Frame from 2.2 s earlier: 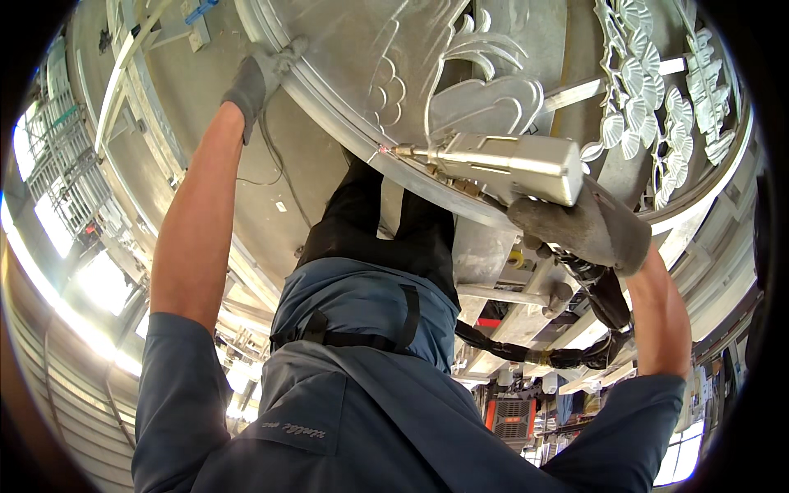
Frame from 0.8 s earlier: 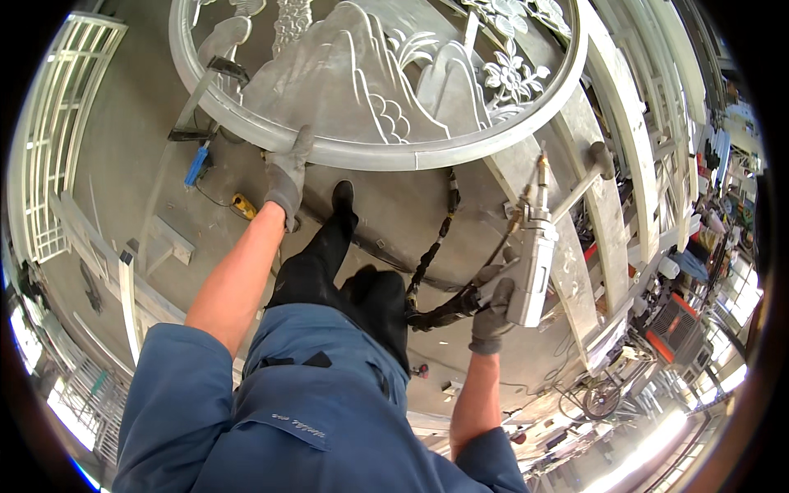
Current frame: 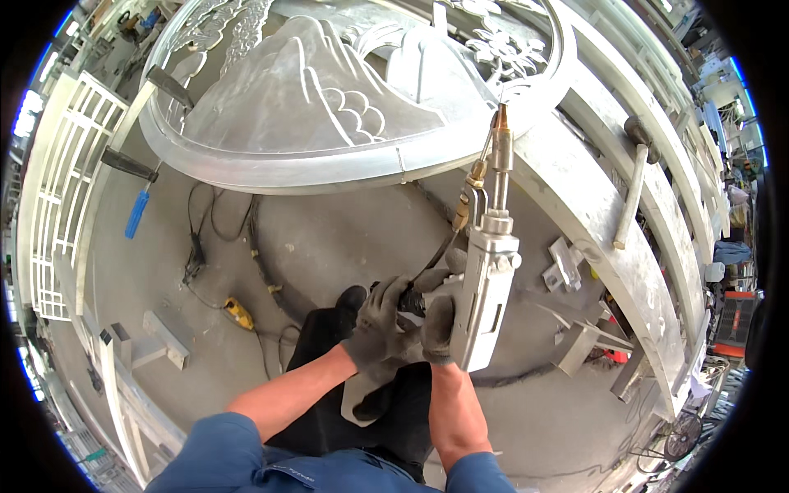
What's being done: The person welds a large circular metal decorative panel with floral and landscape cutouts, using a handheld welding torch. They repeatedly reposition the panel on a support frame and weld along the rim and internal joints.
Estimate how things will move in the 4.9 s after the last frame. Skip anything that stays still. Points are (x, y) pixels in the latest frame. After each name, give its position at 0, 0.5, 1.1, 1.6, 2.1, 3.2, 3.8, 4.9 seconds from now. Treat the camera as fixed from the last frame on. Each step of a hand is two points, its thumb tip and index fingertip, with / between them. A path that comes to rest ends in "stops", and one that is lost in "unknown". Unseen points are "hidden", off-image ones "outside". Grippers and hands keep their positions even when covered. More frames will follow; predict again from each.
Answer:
silver handheld welding torch: (487, 277) (460, 267) (439, 267) (443, 264) (447, 263) (440, 265) (439, 263) (451, 272)
left hand: (415, 320)/(406, 284) (421, 288)/(431, 268) (431, 312)/(431, 299) (433, 310)/(436, 296) (434, 310)/(438, 294) (421, 308)/(434, 295) (427, 326)/(430, 315) (432, 321)/(432, 307)
right hand: (433, 298)/(429, 283) (426, 291)/(423, 278) (412, 304)/(411, 297) (418, 295)/(414, 293) (417, 292)/(415, 292) (411, 297)/(412, 286) (411, 296)/(412, 286) (422, 301)/(415, 301)

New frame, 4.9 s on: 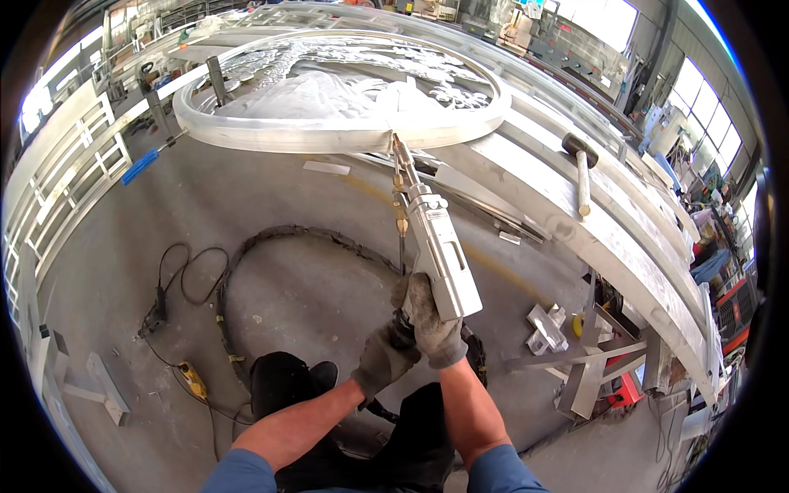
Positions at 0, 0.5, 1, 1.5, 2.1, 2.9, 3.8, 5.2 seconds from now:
left hand: (421, 348)/(419, 334) (417, 351)/(416, 337) (417, 352)/(418, 336) (419, 353)/(418, 342) (416, 361)/(418, 346) (416, 365)/(415, 354) (423, 352)/(422, 341) (422, 360)/(420, 351)
right hand: (412, 281)/(403, 291) (410, 282)/(403, 286) (412, 286)/(400, 282) (408, 288)/(401, 287) (406, 294)/(401, 290) (406, 298)/(401, 297) (409, 290)/(401, 277) (408, 289)/(401, 282)

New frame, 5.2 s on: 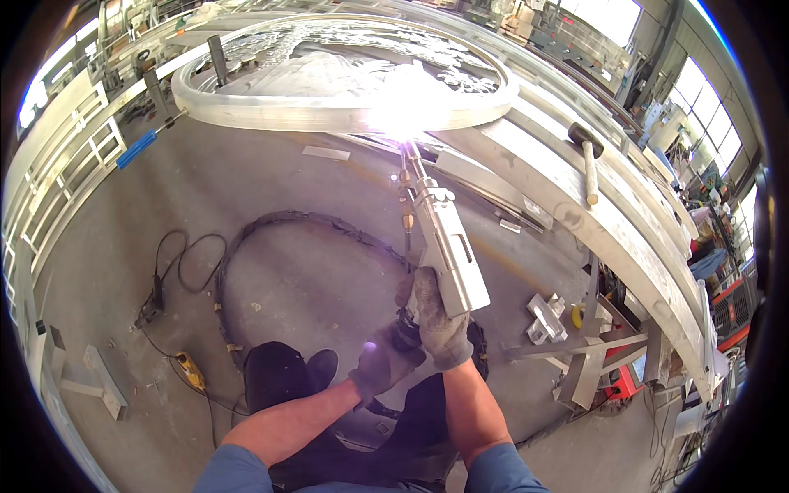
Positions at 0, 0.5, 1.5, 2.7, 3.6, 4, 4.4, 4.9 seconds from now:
silver handheld welding torch: (445, 240) (437, 245) (512, 293) (676, 229) (633, 245) (629, 197) (627, 194) (624, 190)
bar clamp with blue handle: (150, 89) (150, 89) (150, 89) (150, 89) (150, 89) (150, 89) (152, 99) (183, 35)
left hand: (430, 348)/(428, 339) (423, 359)/(421, 354) (455, 369)/(448, 353) (337, 161)/(319, 163) (152, 167)/(128, 193) (159, 224)/(143, 204) (170, 212)/(169, 224) (155, 219)/(150, 222)
right hand: (420, 275)/(411, 267) (412, 288)/(408, 286) (473, 305)/(456, 300) (680, 186)/(671, 199) (636, 219)/(633, 233) (618, 162)/(623, 179) (361, 50)/(364, 64) (174, 79)/(181, 111)

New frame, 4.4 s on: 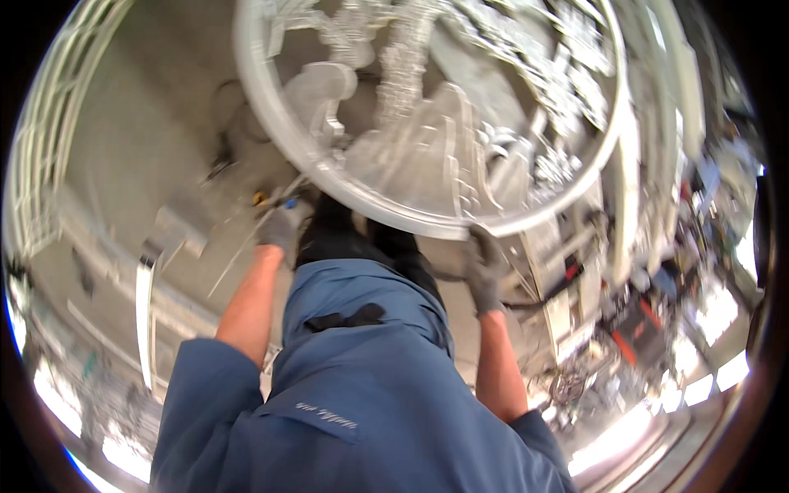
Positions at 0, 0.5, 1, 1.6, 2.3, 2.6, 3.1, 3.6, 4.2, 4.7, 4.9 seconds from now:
bar clamp with blue handle: (284, 200) (312, 191) (348, 185) (311, 177) (320, 176) (312, 177) (311, 177) (327, 186) (316, 171) (297, 188) (398, 185)
left hand: (298, 202)/(293, 198) (287, 209)/(273, 198) (254, 203)/(244, 183) (277, 191)/(281, 181) (282, 189)/(285, 181) (282, 189)/(286, 180) (279, 187)/(279, 180) (278, 184)/(278, 179) (279, 150)/(270, 154) (250, 178)/(240, 163) (309, 169)/(295, 151)
right hand: (471, 244)/(473, 227) (302, 185)/(309, 179) (294, 192)/(296, 194) (262, 202)/(261, 195) (262, 216)/(265, 203) (256, 212)/(265, 199) (256, 214)/(268, 203) (250, 212)/(251, 209) (443, 249)/(437, 240) (563, 286)/(560, 288) (578, 270)/(572, 268)

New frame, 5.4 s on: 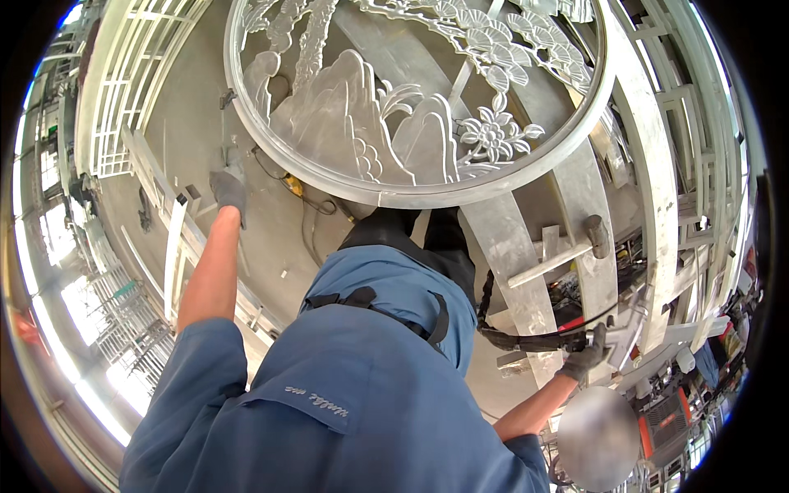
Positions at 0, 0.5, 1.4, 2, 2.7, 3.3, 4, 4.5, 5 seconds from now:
silver handheld welding torch: (626, 327) (665, 253) (443, 164) (440, 168) (438, 164) (436, 164) (452, 161) (440, 164) (437, 164)
bar clamp with blue handle: (226, 145) (277, 143) (279, 179) (278, 177) stops
left hand: (232, 146)/(231, 145) (284, 148)/(280, 148) (290, 163)/(282, 166) stops
right hand: (604, 325)/(611, 317) (633, 282)/(631, 235) (462, 184)/(470, 192) (458, 188)/(465, 193) (452, 183)/(459, 189) (453, 184)/(461, 188) (469, 185)/(472, 186) (457, 184)/(462, 187) (453, 185)/(459, 188)

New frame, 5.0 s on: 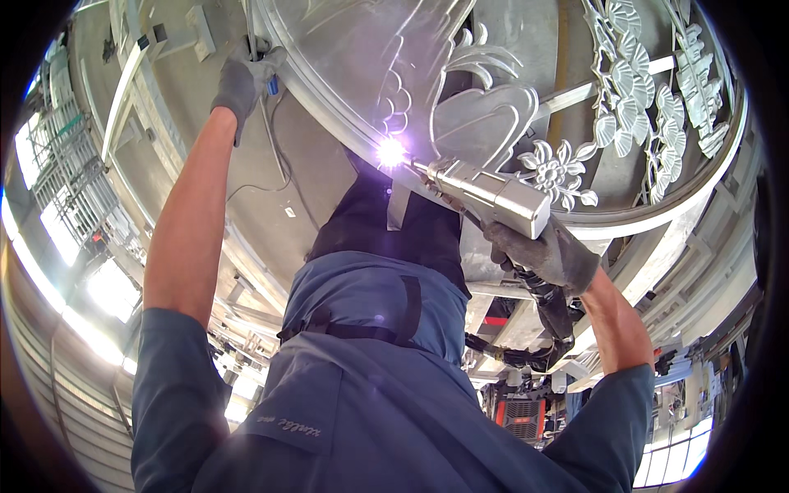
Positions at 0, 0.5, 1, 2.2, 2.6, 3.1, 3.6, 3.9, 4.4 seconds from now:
silver handheld welding torch: (488, 195) (494, 200) (491, 194) (526, 218) (561, 387) (461, 399) (489, 360) (492, 372) (485, 387)
bar clamp with blue handle: (256, 58) (258, 57) (256, 58) (273, 69) (288, 60) (229, 46) (309, 185) (511, 347) (517, 352)
left hand: (284, 50)/(270, 52) (283, 50)/(269, 52) (285, 49)/(268, 49) (296, 59)/(276, 57) (307, 43)/(299, 38) (234, 40)/(243, 27) (302, 220)/(317, 122) (511, 364)/(553, 350) (561, 339)/(567, 332)
right hand: (490, 232)/(488, 221) (495, 232)/(493, 229) (490, 230)/(490, 223) (517, 268)/(517, 238) (534, 350)/(555, 334) (450, 370)/(456, 367) (480, 335)/(485, 334) (471, 351)/(470, 352) (404, 339)/(407, 328)

